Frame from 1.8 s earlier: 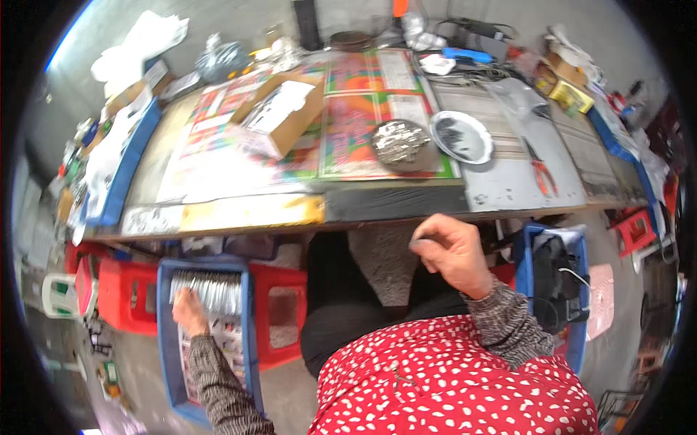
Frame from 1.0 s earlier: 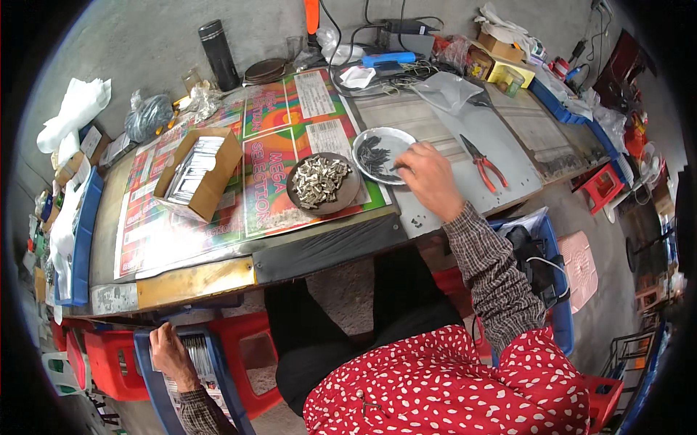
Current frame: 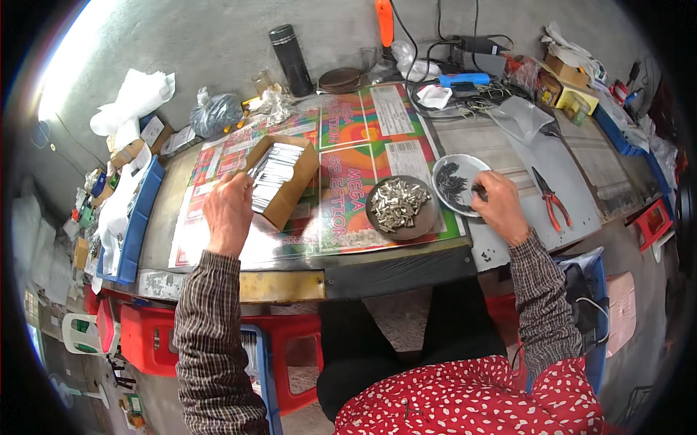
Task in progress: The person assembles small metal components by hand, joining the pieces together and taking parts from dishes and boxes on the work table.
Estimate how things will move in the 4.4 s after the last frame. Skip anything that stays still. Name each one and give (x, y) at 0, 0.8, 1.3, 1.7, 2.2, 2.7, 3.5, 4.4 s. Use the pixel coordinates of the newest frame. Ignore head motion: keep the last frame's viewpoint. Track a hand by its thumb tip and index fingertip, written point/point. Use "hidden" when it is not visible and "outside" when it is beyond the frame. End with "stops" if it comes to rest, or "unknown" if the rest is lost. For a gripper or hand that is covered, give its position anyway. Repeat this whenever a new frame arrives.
thin silver tube with a fine tip: hidden hidden hidden (274, 157) (342, 254) (400, 382) hidden hidden
small dark gray piece: (479, 191) (478, 194) (480, 194) (491, 209) (477, 236) (458, 262) (452, 279) (450, 285)
left hand: (247, 185)/(245, 184) (271, 161)/(278, 153) (275, 164)/(278, 162) (271, 164)/(268, 160) (347, 271)/(350, 263) (392, 371)/(399, 367) outside outside
right hand: (475, 195)/(479, 188) (474, 203)/(471, 192) (478, 199)/(475, 193) (486, 210)/(485, 208) (474, 239)/(473, 235) (457, 267)/(456, 260) (450, 286)/(449, 278) (447, 290)/(446, 285)

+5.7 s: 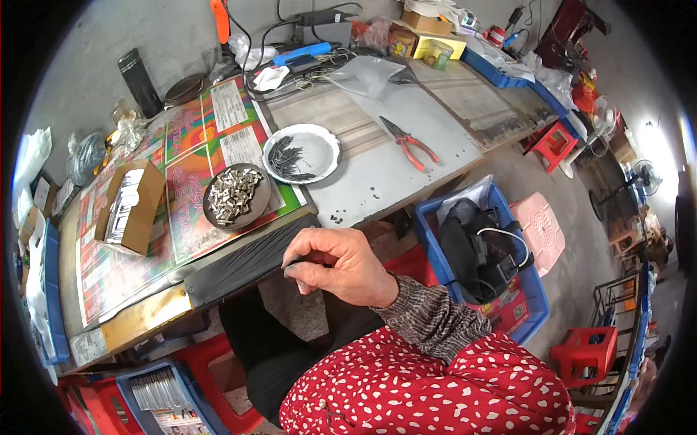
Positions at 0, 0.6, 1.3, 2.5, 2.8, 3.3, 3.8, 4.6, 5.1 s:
thin silver tube with a fine tip: hidden hidden hidden (296, 328) (293, 330) (294, 325) (289, 317) (275, 306) (269, 306)
small dark gray piece: (293, 263) (293, 264) (293, 264) (297, 302) (295, 303) (297, 297) (289, 292) (279, 226) hidden
left hand: outside outside outside (291, 339)/(289, 334) (293, 337)/(288, 333) (296, 335)/(289, 329) (294, 329)/(286, 326) (278, 320)/(270, 316) (269, 317)/(263, 314)
right hand: (294, 273)/(289, 267) (294, 273)/(289, 267) (291, 273)/(289, 268) (297, 309)/(292, 307) (298, 306)/(295, 307) (297, 300)/(292, 298) (289, 300)/(287, 296) (275, 243)/(272, 221) (270, 226)/(256, 191)

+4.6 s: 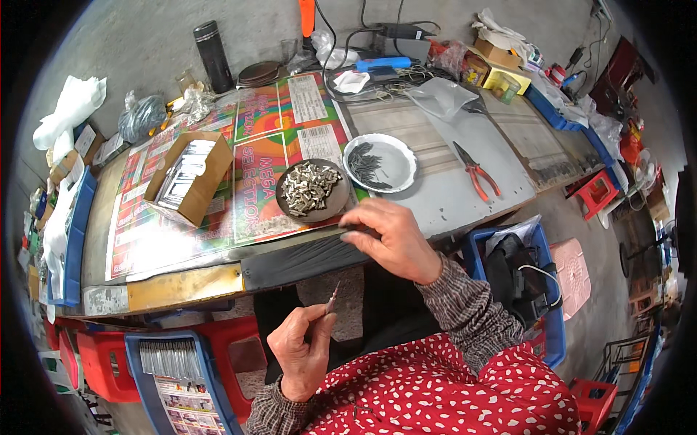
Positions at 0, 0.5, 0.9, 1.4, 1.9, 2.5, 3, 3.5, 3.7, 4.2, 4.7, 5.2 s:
thin silver tube with a fine tip: (331, 303) (322, 302) (325, 300) (326, 301) (325, 301) (332, 309) (336, 319) (340, 324) (333, 318) (333, 316) stops
small dark gray piece: (354, 228) hidden hidden hidden hidden (345, 273) (343, 295) (345, 306) (339, 298) (337, 296) stops
left hand: (331, 317)/(325, 311) (320, 312)/(315, 309) (321, 310)/(318, 306) (323, 311)/(320, 308) (322, 313)/(319, 309) (328, 322)/(327, 317) (336, 328)/(331, 324) (342, 334)/(337, 329) (332, 323)/(328, 321) (332, 318)/(328, 318) stops
right hand: (348, 243)/(348, 221) (337, 225)/(330, 189) (336, 223)/(328, 185) (336, 225)/(330, 194) (337, 217)/(335, 204) (345, 279)/(339, 273) (344, 303)/(338, 295) (346, 318)/(344, 312) (333, 310)/(343, 306) (330, 303)/(345, 299) stops

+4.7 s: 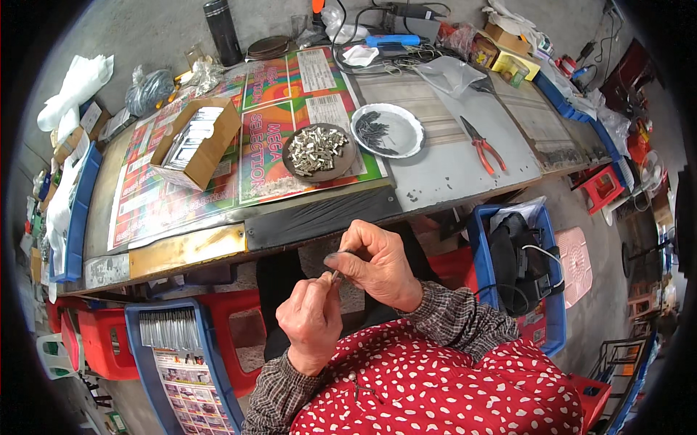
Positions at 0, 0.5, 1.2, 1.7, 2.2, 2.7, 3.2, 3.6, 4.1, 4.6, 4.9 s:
thin silver tube with a fine tip: (334, 276) (334, 274) (344, 283) (337, 283) (335, 283) (341, 295) (328, 283) (331, 282) (337, 283) (329, 287) (265, 290)
small dark gray piece: (339, 254) (339, 253) (341, 264) (336, 264) (330, 260) (339, 274) (331, 261) (343, 250) (347, 255) (349, 248) (373, 227)
left hand: (331, 281)/(329, 278) (334, 280)/(330, 279) (339, 286)/(334, 287) (338, 286)/(331, 287) (332, 286)/(327, 289) (345, 302)/(342, 305) (331, 286)/(324, 286) (336, 294)/(329, 297) (340, 295)/(334, 298) (326, 301)/(323, 302) (263, 305)/(258, 301)
right hand: (330, 262)/(343, 261) (333, 260)/(343, 259) (338, 266)/(347, 265) (332, 267)/(344, 266) (326, 268)/(334, 264) (335, 279)/(352, 278) (323, 270)/(340, 270) (342, 256)/(339, 253) (343, 264)/(340, 258) (342, 254)/(342, 252) (371, 228)/(370, 226)

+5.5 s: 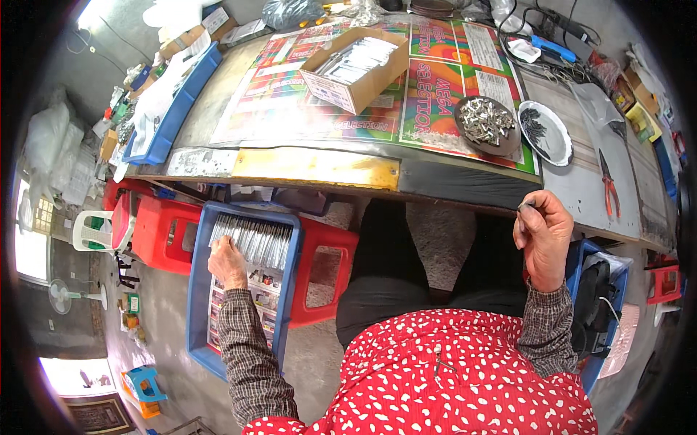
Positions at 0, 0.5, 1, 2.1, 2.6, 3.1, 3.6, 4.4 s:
thin silver tube with a fine tip: hidden hidden hidden hidden hidden (349, 46) (395, 110) (485, 337)
small dark gray piece: (525, 206) (531, 194) (530, 174) (517, 185) (517, 187) (517, 187) (514, 185) (520, 182)
left hand: (230, 239)/(227, 240) (223, 225)/(221, 223) (289, 96)/(292, 88) (355, 62)/(361, 55) (354, 62)/(363, 54) (344, 52)/(345, 47) (394, 125)/(397, 121) (488, 389)/(510, 372)
right hand: (523, 207)/(523, 203) (530, 194)/(529, 192) (523, 174)/(523, 175) (514, 189)/(513, 188) (514, 190)/(513, 189) (511, 189)/(511, 187) stops

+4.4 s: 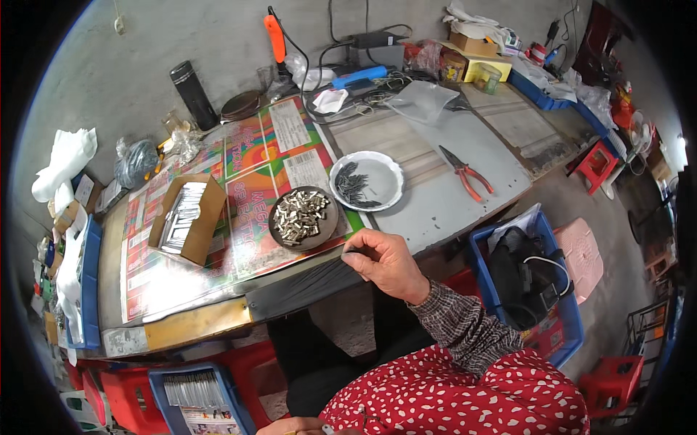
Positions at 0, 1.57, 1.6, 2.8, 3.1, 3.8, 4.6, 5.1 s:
thin silver tube with a fine tip: (328, 430) hidden hidden hidden hidden hidden hidden (350, 352)
small dark gray piece: (353, 250) hidden hidden (368, 262) (360, 273) (355, 284) (354, 286) (358, 315)
left hand: outside outside outside outside outside outside outside (348, 368)/(341, 361)
right hand: (345, 258)/(347, 255) (374, 188)/(376, 184) (373, 188)/(375, 183) (364, 273)/(358, 260) (358, 282)/(353, 272) (352, 293)/(350, 284) (352, 298)/(350, 290) (357, 325)/(349, 316)

